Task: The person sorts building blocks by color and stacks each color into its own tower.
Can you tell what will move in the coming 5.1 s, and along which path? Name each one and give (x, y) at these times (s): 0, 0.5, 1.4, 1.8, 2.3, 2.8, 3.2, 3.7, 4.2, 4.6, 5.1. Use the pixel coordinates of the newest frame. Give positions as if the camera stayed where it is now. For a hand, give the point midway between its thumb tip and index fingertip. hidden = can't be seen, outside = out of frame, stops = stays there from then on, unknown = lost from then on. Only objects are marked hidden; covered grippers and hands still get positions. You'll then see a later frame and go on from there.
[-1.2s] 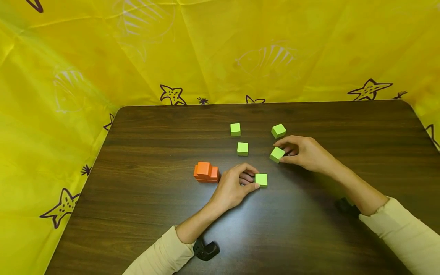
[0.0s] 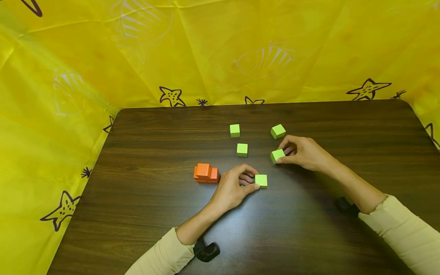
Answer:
light green cube: (278, 156) (278, 155) (279, 161) (278, 169) (276, 175) (274, 179) stops
right hand: (278, 157) (277, 156) (278, 162) (276, 171) (274, 177) (272, 181) (272, 183) (272, 183) (271, 181) (272, 174) (275, 163)

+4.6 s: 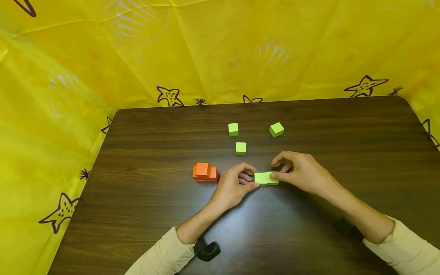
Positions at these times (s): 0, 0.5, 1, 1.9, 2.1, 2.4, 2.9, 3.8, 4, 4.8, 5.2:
light green cube: (276, 130) (276, 130) (276, 130) (276, 130) (276, 130) (277, 130) (277, 130) (276, 131) (276, 130) (274, 133) (273, 141)
right hand: (271, 172) (274, 161) (275, 149) (279, 131) (279, 129) (278, 126) (276, 127) (276, 130) (277, 129) (275, 132) (274, 140)

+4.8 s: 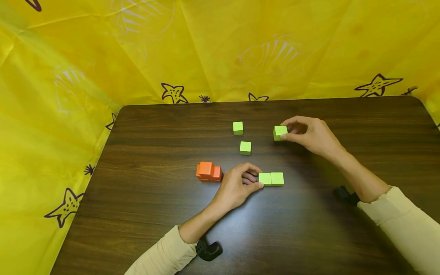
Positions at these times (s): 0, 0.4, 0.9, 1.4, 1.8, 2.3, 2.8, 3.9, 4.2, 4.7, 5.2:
light green cube: (280, 133) (279, 140) (276, 152) (273, 163) (270, 170) (267, 174) stops
right hand: (281, 131) (280, 140) (277, 152) (274, 163) (271, 170) (268, 175) (266, 177) (266, 179) (267, 179) (266, 179) (267, 167)

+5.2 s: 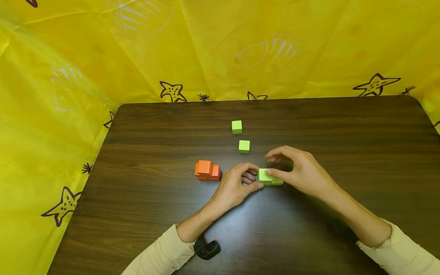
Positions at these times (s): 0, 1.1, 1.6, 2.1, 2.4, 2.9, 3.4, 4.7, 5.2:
light green cube: (244, 147) (244, 147) (244, 147) (244, 147) (244, 147) (244, 147) (244, 146) (249, 141) (253, 141)
right hand: (265, 166) (260, 146) (255, 144) (252, 143) (251, 142) (248, 143) (245, 146) (249, 141) (252, 140)

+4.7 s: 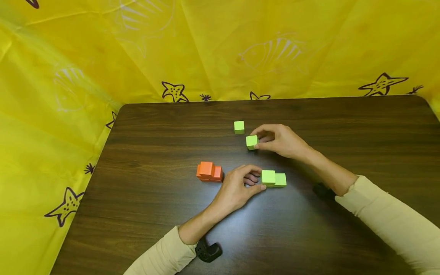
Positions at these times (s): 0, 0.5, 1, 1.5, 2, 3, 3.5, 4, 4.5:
light green cube: (252, 142) (256, 142) (263, 143) (272, 147) (278, 153) (283, 171) (284, 174) stops
right hand: (251, 142) (255, 141) (262, 142) (272, 146) (278, 153) (280, 171) (277, 175) (275, 177) (273, 179)

